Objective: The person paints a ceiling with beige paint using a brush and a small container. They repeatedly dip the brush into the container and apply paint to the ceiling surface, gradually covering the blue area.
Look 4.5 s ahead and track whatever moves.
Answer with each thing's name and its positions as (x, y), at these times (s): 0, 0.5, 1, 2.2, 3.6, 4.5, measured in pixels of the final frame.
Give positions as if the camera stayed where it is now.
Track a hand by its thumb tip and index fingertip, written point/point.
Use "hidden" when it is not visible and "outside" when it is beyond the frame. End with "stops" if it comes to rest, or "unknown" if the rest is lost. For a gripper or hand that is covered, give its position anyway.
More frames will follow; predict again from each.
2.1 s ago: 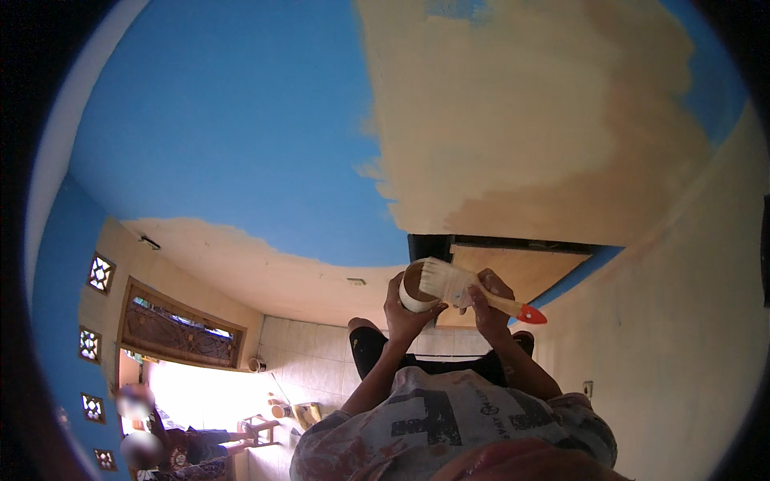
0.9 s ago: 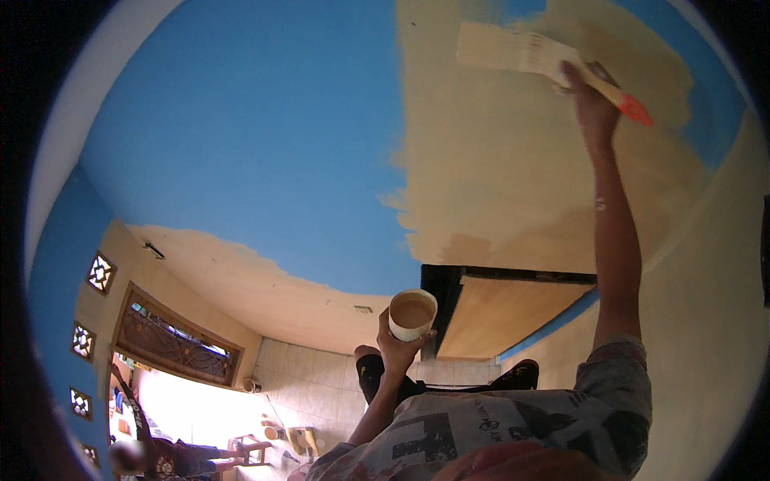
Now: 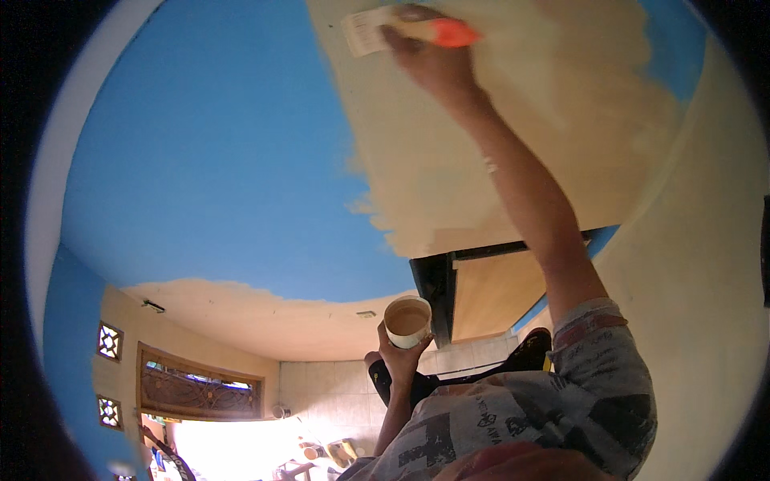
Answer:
paintbrush with orange-tipped handle: (405, 29) (624, 58) (468, 27) (604, 72) hidden (635, 33)
small white paint container: (408, 322) (413, 320) (405, 328) (433, 326) (458, 318) (431, 317)
left hand: (430, 335)/(393, 317) (438, 334)/(400, 313) (433, 338)/(396, 320) (455, 341)/(417, 316) (473, 338)/(440, 309) (452, 332)/(416, 308)
right hand: (386, 33)/(397, 15) (604, 46)/(612, 50) (451, 22)/(462, 14) (584, 59)/(590, 64) outside (611, 21)/(623, 27)

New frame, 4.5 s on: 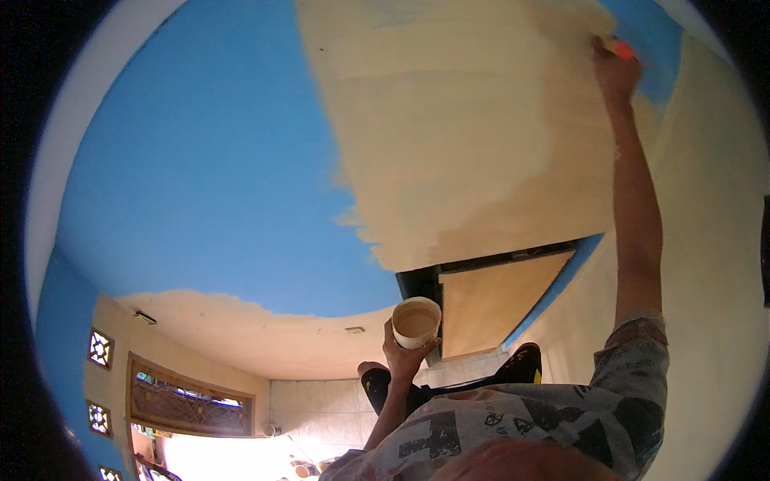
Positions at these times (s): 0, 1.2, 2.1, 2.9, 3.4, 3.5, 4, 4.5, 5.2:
paintbrush with orange-tipped handle: (610, 44) hidden hidden (576, 89) (393, 90) (495, 91) (470, 87) (585, 96) (409, 104)
small white paint container: (416, 323) (388, 339) (389, 335) (396, 331) (380, 342) (384, 342) (389, 340) (375, 342) (386, 338)
left hand: (437, 337)/(401, 315) (414, 350)/(377, 332) (411, 350)/(375, 330) (421, 343)/(385, 325) (404, 354)/(371, 337) (408, 354)/(374, 337) (415, 351)/(379, 334) (398, 354)/(365, 334) (407, 351)/(374, 328)
right hand: (586, 35)/(599, 40) (502, 34)/(514, 29) (429, 11)/(434, 6) (557, 76)/(565, 80) (384, 85)/(395, 81) (469, 81)/(478, 81) (448, 80)/(458, 75) (567, 84)/(573, 92) (399, 105)/(408, 96)

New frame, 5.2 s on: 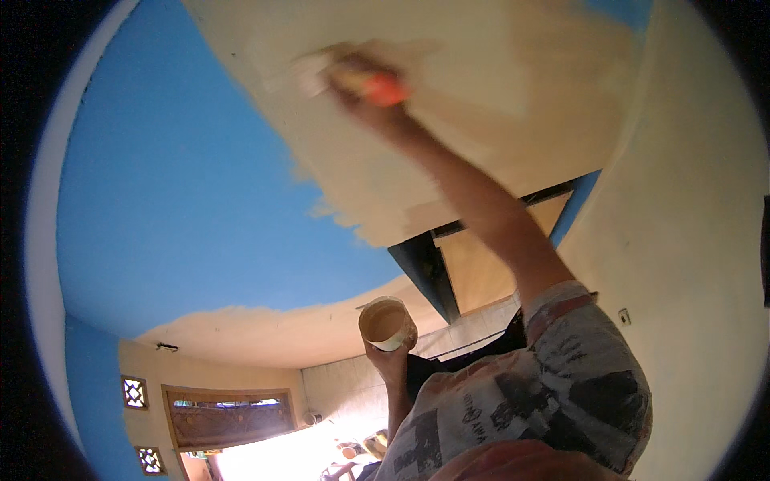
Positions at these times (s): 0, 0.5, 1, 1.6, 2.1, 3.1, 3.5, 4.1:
paintbrush with orange-tipped handle: (345, 78) (648, 201) (586, 305) (527, 202) (501, 145) (398, 230) (404, 237) (430, 214)
small white paint container: (387, 325) (407, 307) (431, 295) (429, 296) (414, 258) (407, 268) stops
left hand: (411, 334)/(373, 317) (431, 320)/(393, 303) (451, 315)/(420, 291) (458, 313)/(417, 287) (446, 278)/(392, 248) (449, 290)/(376, 251) (452, 291)/(380, 252) (448, 294)/(379, 258)
right hand: (334, 82)/(340, 70) (641, 192)/(637, 190) (585, 297)/(586, 295) (523, 201)/(521, 202) (485, 155)/(490, 161) (401, 265)/(386, 231) (408, 283)/(400, 246) (423, 237)/(421, 212)

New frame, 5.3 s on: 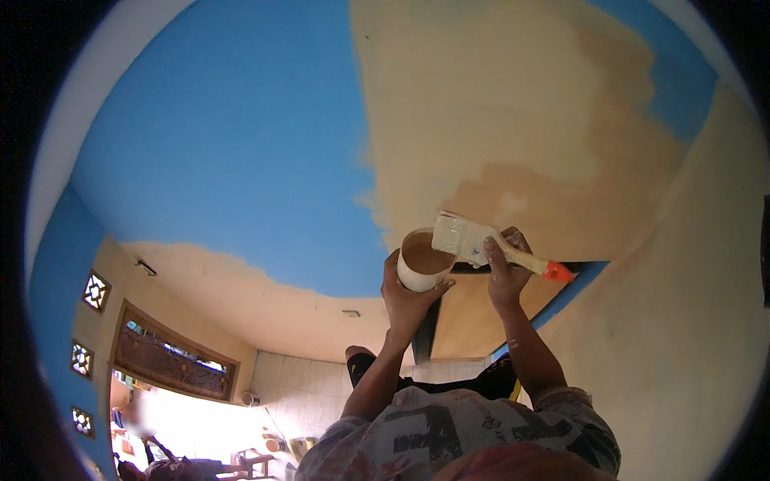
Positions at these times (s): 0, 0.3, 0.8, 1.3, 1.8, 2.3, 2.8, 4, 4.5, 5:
paintbrush with orange-tipped handle: (496, 248) (496, 245) (503, 230) (497, 238) (497, 237) (496, 231) (502, 215) (644, 41) hidden hidden
small white paint container: (425, 260) (424, 255) (429, 241) (431, 247) (431, 245) (425, 250) (423, 252) (417, 268) (403, 272) (410, 276)
left hand: (449, 282)/(406, 250) (450, 276)/(407, 245) (455, 262)/(411, 228) (457, 270)/(411, 233) (455, 268)/(411, 233) (450, 270)/(408, 238) (446, 271)/(404, 241) (436, 285)/(400, 260) (421, 290)/(387, 266) (433, 292)/(398, 267)
right hand: (483, 241)/(491, 249) (488, 235)/(497, 242) (492, 225)/(498, 227) (490, 227)/(493, 205) (487, 227)/(492, 204) (475, 232)/(478, 210) (488, 208)/(494, 187) (615, 28)/(625, 38) outside (595, 9)/(603, 18)

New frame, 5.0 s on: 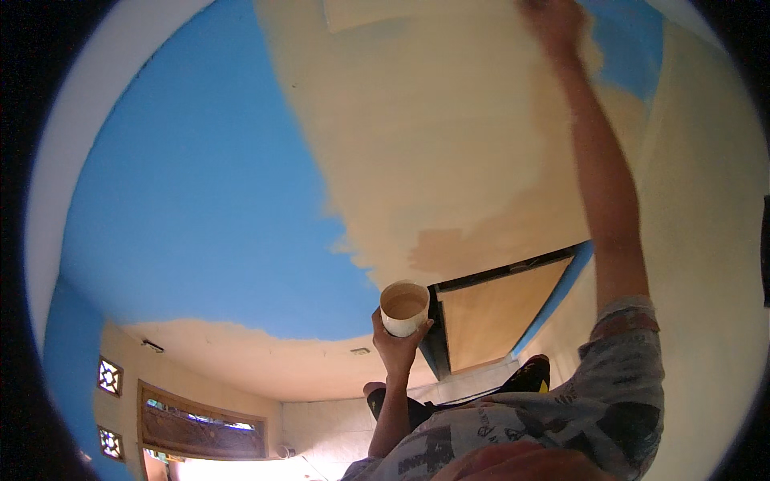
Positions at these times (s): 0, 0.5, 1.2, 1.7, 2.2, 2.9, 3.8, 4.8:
paintbrush with orange-tipped handle: hidden hidden outside (610, 16) (643, 40) (673, 67) (660, 105) (548, 346)
small white paint container: (404, 308) (398, 308) (400, 303) (409, 305) (401, 310) (410, 303) (415, 301) (423, 306)
left hand: (430, 319)/(391, 301) (424, 320)/(385, 304) (427, 317)/(387, 296) (433, 320)/(393, 297) (427, 324)/(387, 305) (428, 322)/(391, 300) (439, 319)/(404, 291) (446, 329)/(408, 299)
right hand: outside outside/(560, 8) outside/(312, 5) (596, 13)/(607, 28) outside (645, 51)/(651, 64) (652, 94)/(655, 102) (550, 332)/(545, 334)

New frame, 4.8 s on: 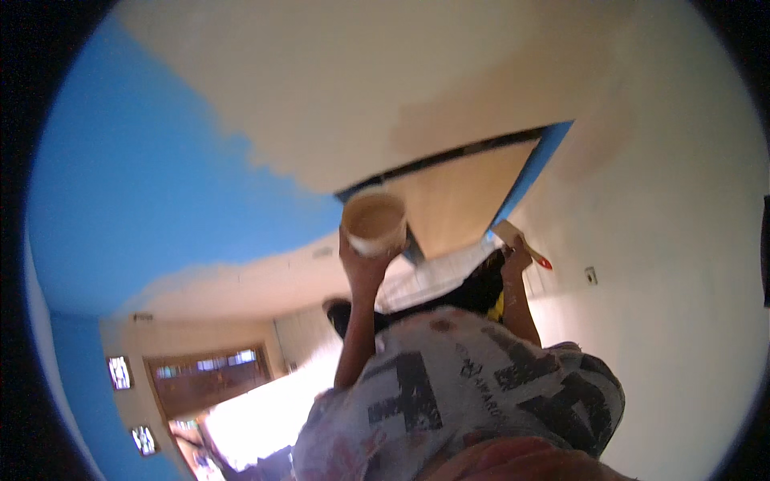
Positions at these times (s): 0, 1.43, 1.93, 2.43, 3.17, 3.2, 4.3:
paintbrush with orange-tipped handle: (521, 244) (365, 229) (362, 234) (424, 196) (442, 209) (448, 206) (495, 206)
small white paint container: (374, 222) (372, 242) (371, 245) (364, 235) (372, 230) (372, 230) (422, 206)
left hand: (403, 245)/(356, 217) (408, 258)/(343, 225) (406, 261)/(341, 228) (403, 255)/(341, 226) (408, 249)/(350, 223) (408, 248)/(351, 222) (452, 225)/(405, 193)
right hand: (522, 229)/(516, 231) (370, 250)/(352, 227) (367, 254)/(347, 228) (422, 200)/(421, 176) (441, 216)/(445, 189) (443, 218)/(448, 192) (478, 206)/(488, 201)

